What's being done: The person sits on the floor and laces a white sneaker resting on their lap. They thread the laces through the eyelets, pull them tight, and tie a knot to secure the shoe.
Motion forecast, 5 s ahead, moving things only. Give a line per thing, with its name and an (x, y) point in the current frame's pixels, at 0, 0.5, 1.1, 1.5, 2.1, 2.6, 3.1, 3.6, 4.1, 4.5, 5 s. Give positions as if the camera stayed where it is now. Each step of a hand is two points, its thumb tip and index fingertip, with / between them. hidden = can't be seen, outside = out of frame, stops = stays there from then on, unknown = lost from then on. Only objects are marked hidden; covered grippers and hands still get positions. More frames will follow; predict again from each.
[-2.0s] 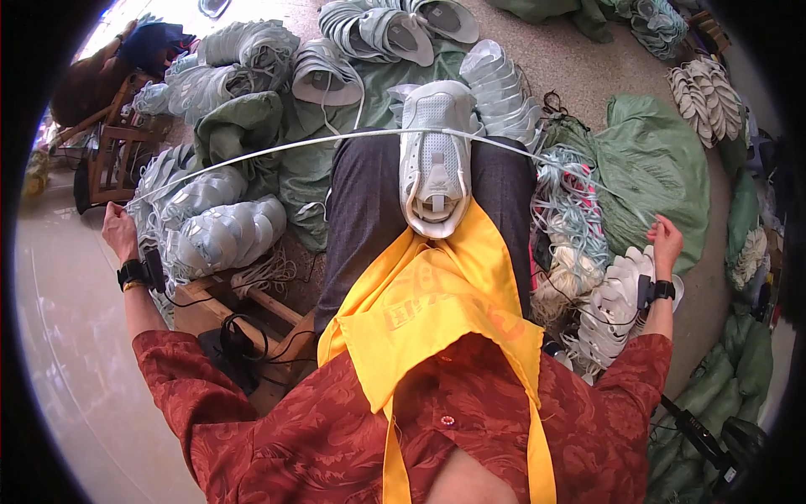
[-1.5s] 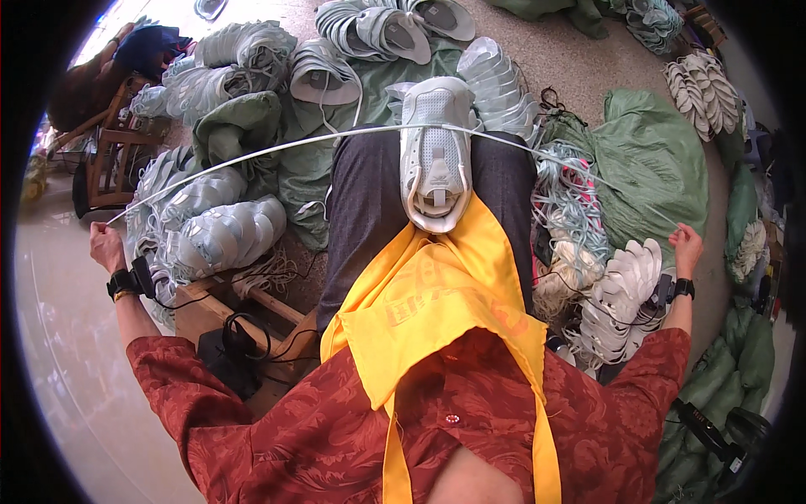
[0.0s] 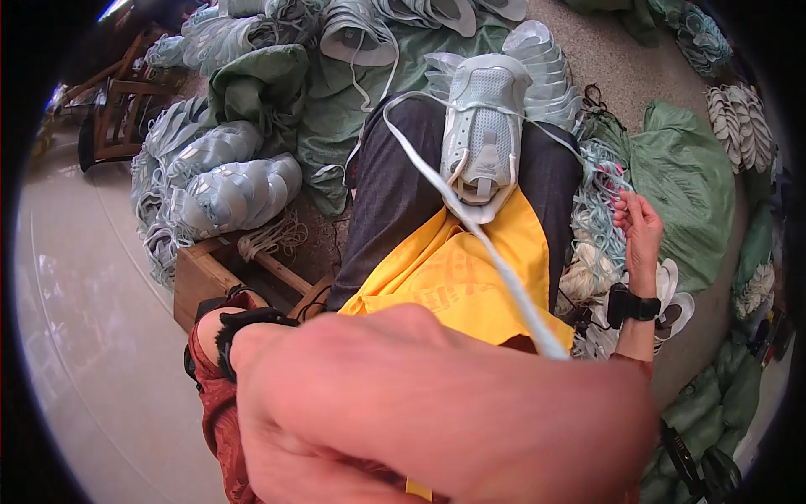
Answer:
left hand: (585, 416)/(589, 384) (284, 3)/(312, 0) (443, 128)/(435, 128) (451, 106)/(444, 107) (450, 108)/(445, 107) (458, 97)/(452, 98) (463, 104)/(458, 101) (462, 104)/(445, 99) (477, 111)/(455, 105) (481, 122)/(457, 107) (472, 125)/(454, 107)
right hand: (631, 195)/(621, 194) (634, 173)/(624, 163) (524, 130)/(515, 117) (522, 110)/(518, 105) (520, 111)/(522, 110) (514, 110)/(516, 109) (513, 111)/(515, 110) (513, 110)/(520, 110) (511, 126)/(514, 122) (508, 121)/(508, 109) (501, 127)/(502, 127)

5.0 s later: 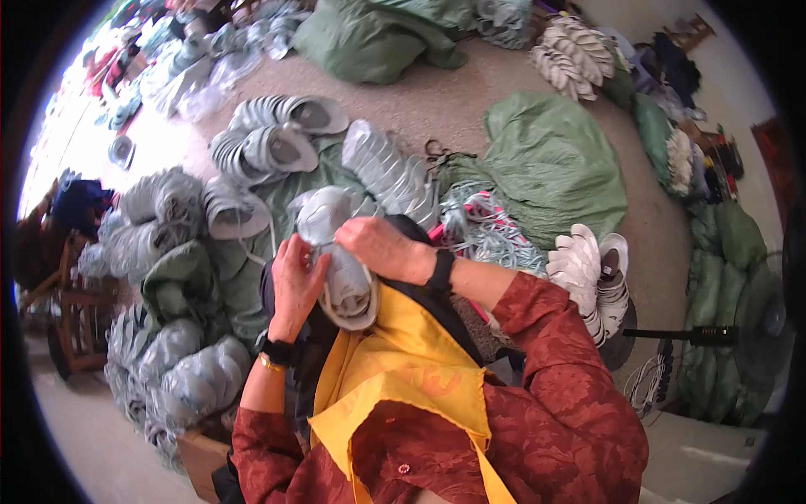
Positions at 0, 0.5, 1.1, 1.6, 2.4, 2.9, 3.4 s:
white sneaker upper: (338, 260) (336, 265) (336, 266) (334, 267) (331, 280) stops
pale mint shoelace: (327, 244) (323, 243) (321, 246) (305, 265) (331, 227) (324, 220) (338, 239)
left hand: (327, 257)/(308, 251) (320, 254)/(309, 245) (316, 252)/(311, 247) (320, 255)/(311, 247) (324, 227)/(323, 229) (319, 218)/(324, 221) (330, 244)/(320, 233)
right hand: (349, 245)/(349, 244) (339, 257)/(337, 251) (325, 247)/(328, 243) (359, 259)/(367, 260) (340, 186)/(334, 177) (333, 194)/(327, 186) (330, 200)/(332, 203)

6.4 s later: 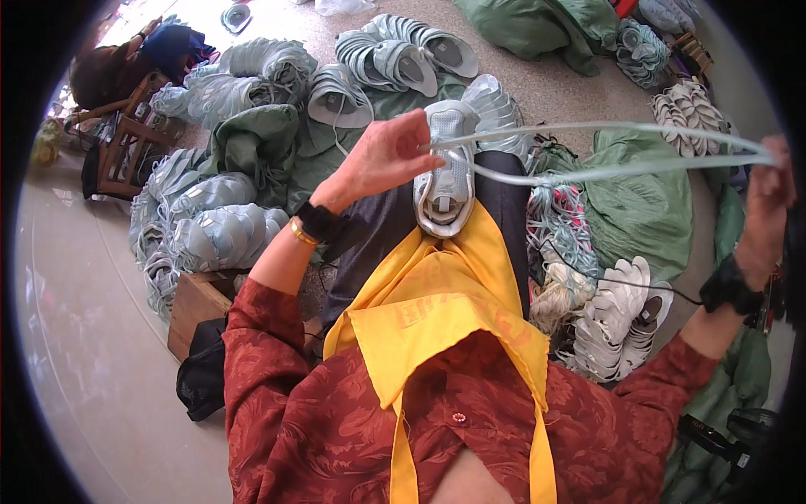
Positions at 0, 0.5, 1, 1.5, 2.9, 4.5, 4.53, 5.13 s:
left hand: (440, 160)/(417, 148) (315, 183)/(302, 190) (422, 145)/(418, 141) (437, 145)/(432, 146) (435, 147)/(430, 144) (410, 159)/(402, 159) (409, 159)/(402, 158) (356, 163)/(350, 160)

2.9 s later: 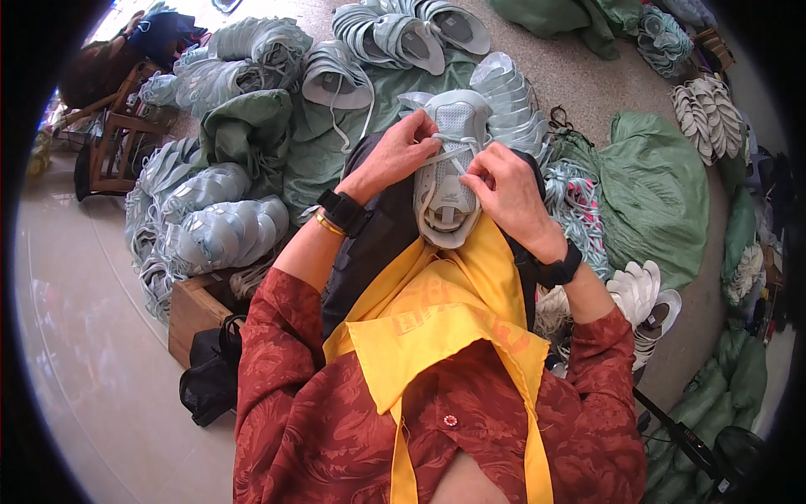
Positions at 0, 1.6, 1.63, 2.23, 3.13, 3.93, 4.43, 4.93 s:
left hand: (440, 142)/(434, 138) (411, 157)/(401, 157) (410, 158)/(401, 157) (348, 166)/(341, 163) (146, 199)/(142, 204) (145, 137)/(144, 137) (394, 206)/(386, 207) (420, 140)/(417, 143)
right hand: (467, 179)/(479, 173) (496, 160)/(496, 156) (499, 162)/(499, 156) (581, 186)/(581, 179) (657, 250)/(656, 244) (636, 213)/(633, 212) (520, 208)/(514, 206) (490, 156)/(487, 149)

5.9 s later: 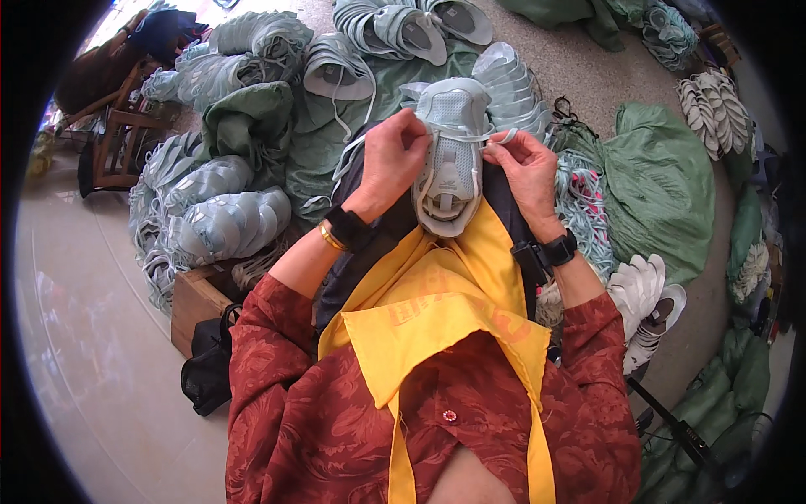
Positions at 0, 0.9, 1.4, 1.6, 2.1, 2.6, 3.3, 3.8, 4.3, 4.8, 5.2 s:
pale mint shoelace: (453, 134) (450, 133) (452, 132) (452, 135) (452, 135) (442, 133) (436, 132) (449, 131) (456, 148) (457, 146) (461, 141)
left hand: (426, 137)/(419, 133) (423, 138)/(410, 134) (428, 142)/(420, 137) (437, 151)/(424, 142) (427, 160)/(427, 144) (421, 154)/(422, 139) (427, 144)/(423, 136) (424, 146)/(424, 131) (422, 145)/(422, 133) (431, 145)/(422, 141) (415, 137)/(406, 138)
right hand: (492, 144)/(492, 138) (476, 141)/(484, 135) (479, 147)/(483, 141) (482, 149)/(488, 147) (477, 157)/(474, 150) (449, 153)/(448, 144) (436, 144)/(440, 139) (450, 160)/(455, 157) (495, 198)/(498, 202) (519, 172)/(520, 176) (568, 138)/(556, 143)

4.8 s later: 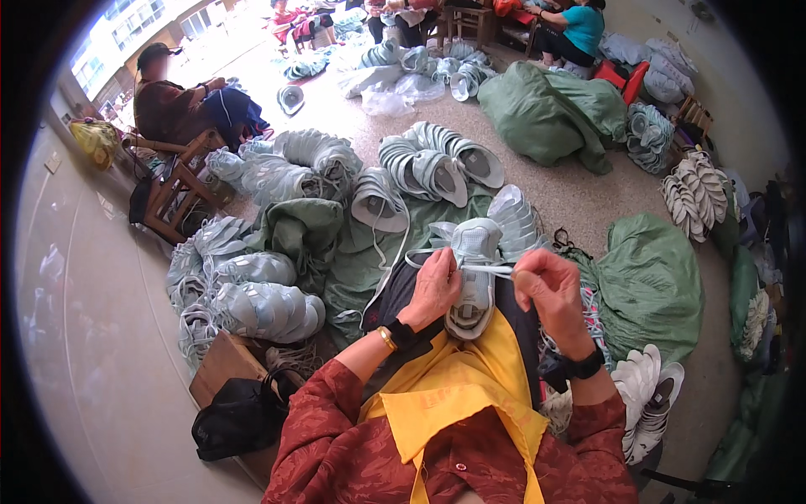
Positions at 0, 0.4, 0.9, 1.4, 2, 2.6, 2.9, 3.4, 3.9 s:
left hand: (456, 269)/(450, 266) (447, 261)/(440, 261) (453, 243)/(445, 245) (486, 257)/(487, 251) (443, 246)/(443, 259) (333, 252)/(330, 268) (367, 258)/(354, 262) (444, 255)/(440, 252) (451, 258)/(443, 261)
right hand: (517, 274)/(518, 277) (545, 249)/(539, 253) (531, 225)/(519, 226) (525, 211)/(510, 214) (579, 268)/(573, 276) (617, 299)/(616, 303) (595, 304)/(592, 303) (500, 280)/(500, 279) (520, 299)/(523, 304)

